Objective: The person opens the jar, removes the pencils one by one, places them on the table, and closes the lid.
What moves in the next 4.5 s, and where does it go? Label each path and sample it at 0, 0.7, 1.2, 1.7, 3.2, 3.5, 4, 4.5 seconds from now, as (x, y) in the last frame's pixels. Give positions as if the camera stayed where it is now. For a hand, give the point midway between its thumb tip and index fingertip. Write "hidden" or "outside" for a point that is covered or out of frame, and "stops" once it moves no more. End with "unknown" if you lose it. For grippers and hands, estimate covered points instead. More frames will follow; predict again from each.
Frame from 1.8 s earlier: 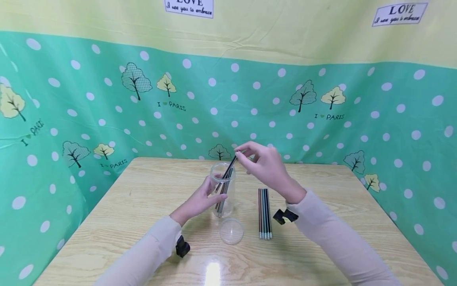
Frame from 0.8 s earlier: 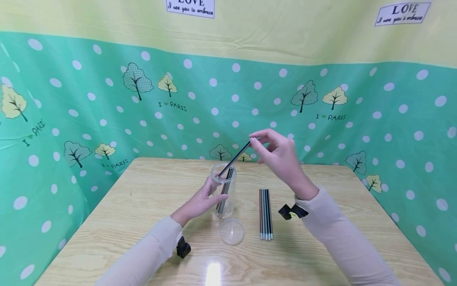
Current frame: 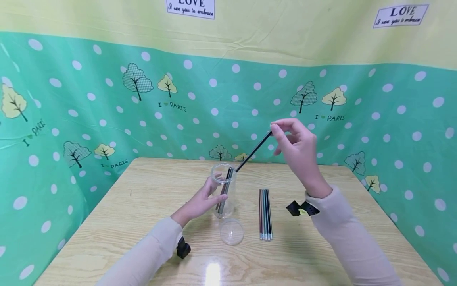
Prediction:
dark blue striped pencil: (254, 151) (266, 163) (274, 167) (274, 176) (275, 204) (274, 210) (273, 213) (272, 215)
right hand: (271, 127) (277, 133) (281, 136) (280, 141) (273, 175) (271, 181) (270, 188) (268, 192)

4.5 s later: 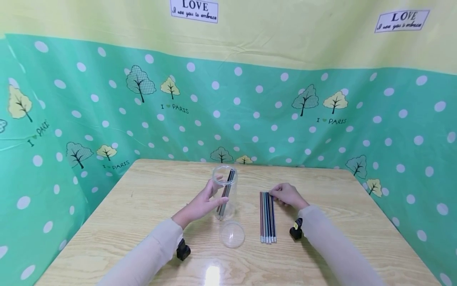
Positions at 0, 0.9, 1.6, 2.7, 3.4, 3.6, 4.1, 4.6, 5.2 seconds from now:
right hand: (269, 194) (269, 193) (266, 180) (237, 169) (225, 171) (225, 172) (227, 171) stops

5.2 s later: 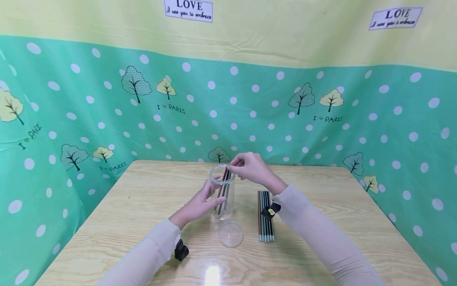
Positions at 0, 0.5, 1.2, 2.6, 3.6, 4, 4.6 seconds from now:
light blue striped pencil: (226, 190) (226, 186) (231, 173) (245, 152) (268, 144) (274, 152) (273, 163)
right hand: (226, 169) (228, 164) (234, 149) (259, 127) (286, 119) (286, 124) (284, 131)

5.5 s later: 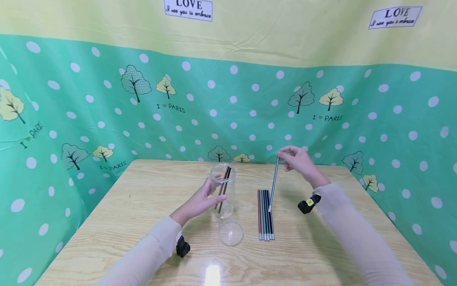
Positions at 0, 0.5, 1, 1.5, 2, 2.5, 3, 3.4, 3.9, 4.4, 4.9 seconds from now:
light blue striped pencil: (274, 184) (274, 201) (274, 208) (275, 214) (274, 215) (274, 216) stops
right hand: (276, 153) (273, 170) (270, 179) (270, 188) (270, 193) (269, 192) (268, 193) (268, 193) (269, 190) (262, 181) (248, 173)

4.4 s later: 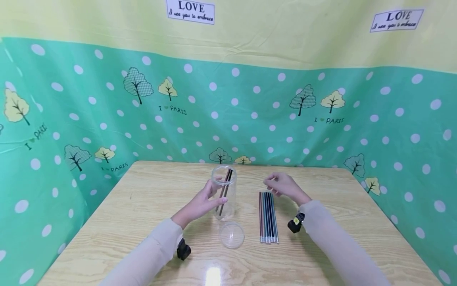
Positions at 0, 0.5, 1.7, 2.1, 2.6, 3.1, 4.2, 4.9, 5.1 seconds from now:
black striped pencil: (226, 191) (226, 191) (226, 191) (226, 191) (226, 191) (226, 189) (228, 184) (235, 172) (237, 169)
right hand: (264, 183) (250, 175) (225, 170) (226, 170) (226, 170) (226, 169) (232, 161) (243, 148) (246, 145)

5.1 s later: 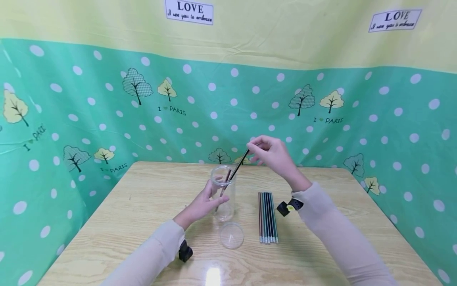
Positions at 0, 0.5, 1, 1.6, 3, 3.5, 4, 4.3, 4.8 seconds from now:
black striped pencil: (236, 169) (243, 162) (251, 157) (257, 153) (275, 160) (277, 169) (278, 176) (278, 183) (280, 195)
right hand: (245, 146) (256, 139) (268, 133) (278, 130) (290, 132) (288, 137) (283, 145) (281, 151) (280, 162)

